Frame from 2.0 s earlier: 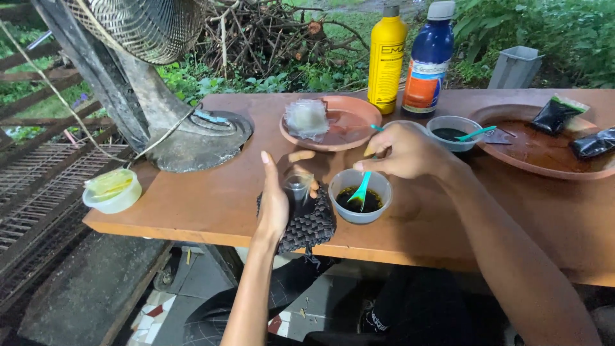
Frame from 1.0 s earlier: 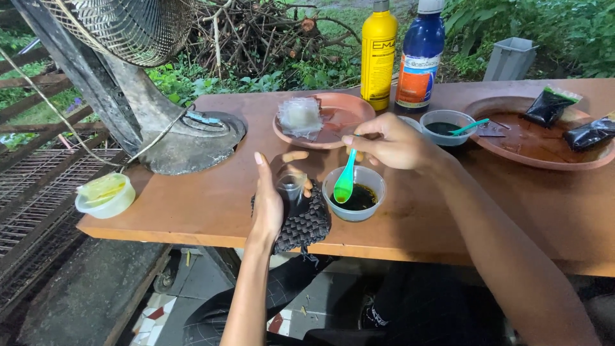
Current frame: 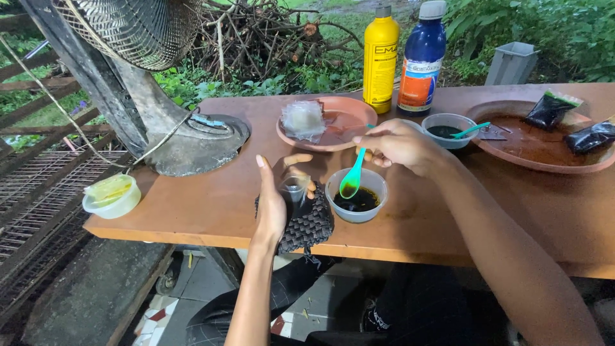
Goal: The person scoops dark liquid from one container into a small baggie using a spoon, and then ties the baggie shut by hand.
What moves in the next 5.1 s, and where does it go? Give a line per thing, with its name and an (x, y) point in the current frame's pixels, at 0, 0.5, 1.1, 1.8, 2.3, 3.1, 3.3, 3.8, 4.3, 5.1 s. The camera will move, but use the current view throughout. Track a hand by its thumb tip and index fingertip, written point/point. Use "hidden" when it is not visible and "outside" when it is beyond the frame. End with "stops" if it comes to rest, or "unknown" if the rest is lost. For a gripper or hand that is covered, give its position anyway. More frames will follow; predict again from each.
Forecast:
green plastic spoon: (355, 174) (344, 151) (308, 157) (356, 166) (354, 186) (356, 169) (358, 162) (322, 154) (309, 157) (359, 185)
left hand: (256, 159)/(310, 159) (242, 166)/(307, 154) (242, 164)/(295, 144) (245, 170)/(286, 150) (242, 171)/(292, 149) (251, 162)/(297, 142) (245, 168)/(299, 147) (242, 171)/(299, 149) (238, 165)/(297, 143) (245, 163)/(289, 144)
right hand: (356, 141)/(355, 153) (356, 124)/(355, 131) (323, 121)/(321, 131) (364, 127)/(361, 139) (354, 148)/(353, 155) (358, 136)/(362, 147) (361, 132)/(365, 142) (335, 121)/(331, 123) (317, 128)/(314, 134) (359, 154)/(368, 163)

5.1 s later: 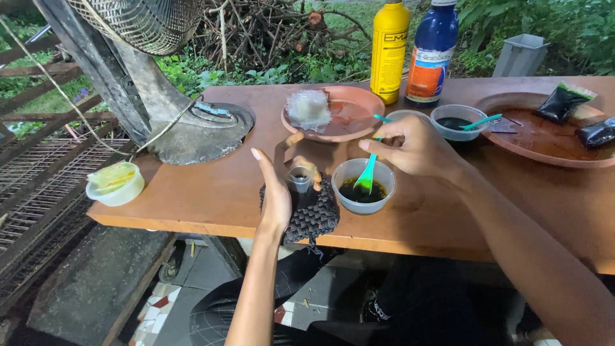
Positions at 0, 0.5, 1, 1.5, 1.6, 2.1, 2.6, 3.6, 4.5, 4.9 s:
left hand: (250, 151)/(294, 133) (250, 149)/(299, 129) (254, 145)/(284, 134) (293, 176)/(274, 150) (293, 176)/(271, 147) (293, 174)/(273, 141) (279, 126)/(282, 139) (251, 142)/(315, 144) (252, 146)/(316, 145) (254, 147)/(316, 147)
right hand: (366, 144)/(374, 153) (313, 185)/(315, 174) (317, 174)/(314, 174) (316, 170)/(310, 174) (316, 171)/(312, 174) (319, 168)/(314, 171) (316, 172)/(313, 173) (372, 140)/(376, 144) (355, 149)/(354, 154) (367, 140)/(364, 146)

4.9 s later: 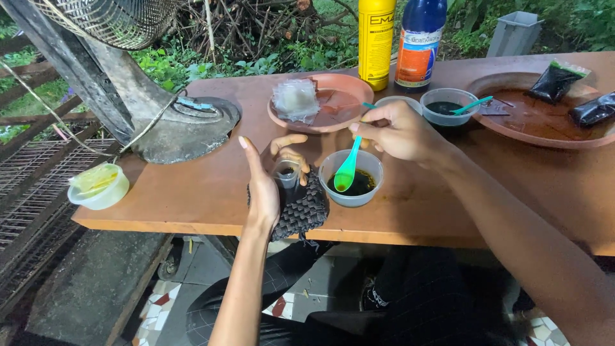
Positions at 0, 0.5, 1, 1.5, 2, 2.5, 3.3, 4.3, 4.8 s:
green plastic spoon: (350, 164) (351, 166) (353, 146) (328, 134) (291, 143) (276, 144) (338, 169) (343, 161) (343, 156)
left hand: (236, 143)/(303, 139) (238, 142)/(303, 139) (234, 144)/(297, 134) (236, 144)/(295, 127) (234, 143)/(288, 127) (232, 142)/(288, 128) (246, 142)/(288, 128) (243, 151)/(295, 137) (245, 148)/(295, 136)
right hand: (356, 129)/(353, 136) (352, 133)/(351, 142) (362, 114)/(364, 122) (345, 101)/(345, 111) (316, 103)/(315, 110) (315, 101)/(308, 109) (343, 131)/(342, 140) (354, 121)/(351, 131) (354, 117)/(352, 130)

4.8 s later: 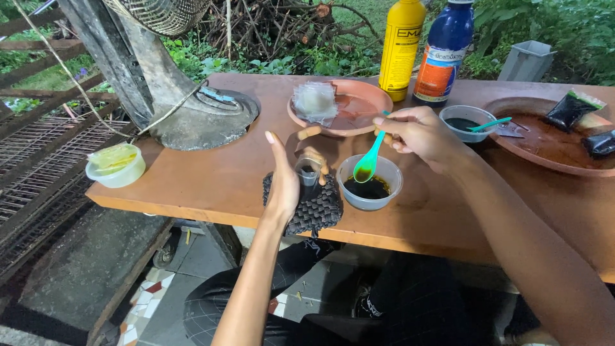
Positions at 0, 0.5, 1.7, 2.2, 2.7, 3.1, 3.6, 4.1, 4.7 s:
green plastic spoon: (370, 158) (371, 152) (319, 143) (378, 152) (371, 166) (370, 167) (371, 162) (373, 153) (370, 152)
left hand: (269, 141)/(316, 136) (271, 143)/(316, 136) (263, 132)/(300, 124) (266, 133)/(297, 131) (267, 128)/(300, 130) (268, 134)/(305, 128) (269, 127)/(306, 124) (266, 129)/(301, 128) (266, 128)/(301, 126)
right hand: (377, 123)/(373, 136) (379, 119)/(375, 129) (335, 111)/(329, 116) (385, 109)/(384, 124) (375, 128)/(375, 135) (370, 131)/(369, 138) (376, 129)/(373, 138) (380, 121)/(381, 131) (378, 119)/(382, 130)

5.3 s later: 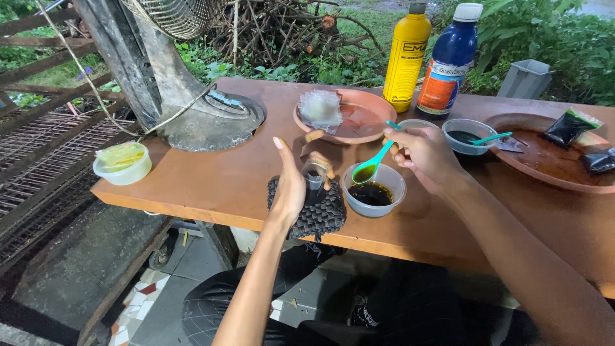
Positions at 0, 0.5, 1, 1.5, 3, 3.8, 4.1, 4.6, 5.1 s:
green plastic spoon: (374, 161) (373, 160) (346, 144) (334, 146) (377, 177) (379, 162) (373, 156) (339, 146) (341, 140)
right hand: (384, 130)/(387, 140) (385, 129)/(390, 140) (363, 113)/(359, 119) (347, 115)/(340, 121) (381, 139)/(378, 147) (388, 129)/(387, 140) (384, 125)/(384, 134) (349, 111)/(348, 121) (362, 109)/(355, 117)

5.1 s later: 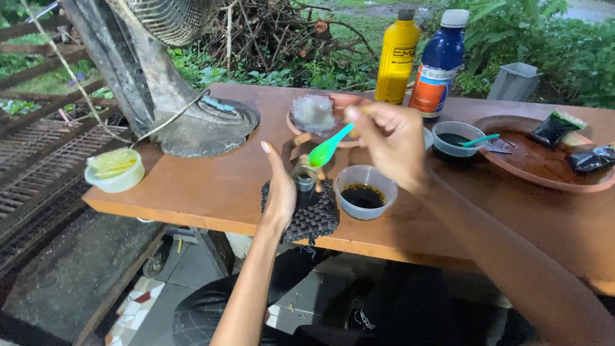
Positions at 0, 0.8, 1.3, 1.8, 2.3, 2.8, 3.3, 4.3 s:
green plastic spoon: (332, 144) (365, 176) (363, 180) (366, 163) (339, 149) (323, 151) (360, 138) (362, 186)
right hand: (352, 113)/(345, 121) (366, 138)/(364, 149) (365, 143)/(364, 154) (376, 129)/(374, 142) (354, 116)/(348, 128) (337, 115)/(334, 122) (387, 97)/(378, 114) (335, 165)/(340, 143)

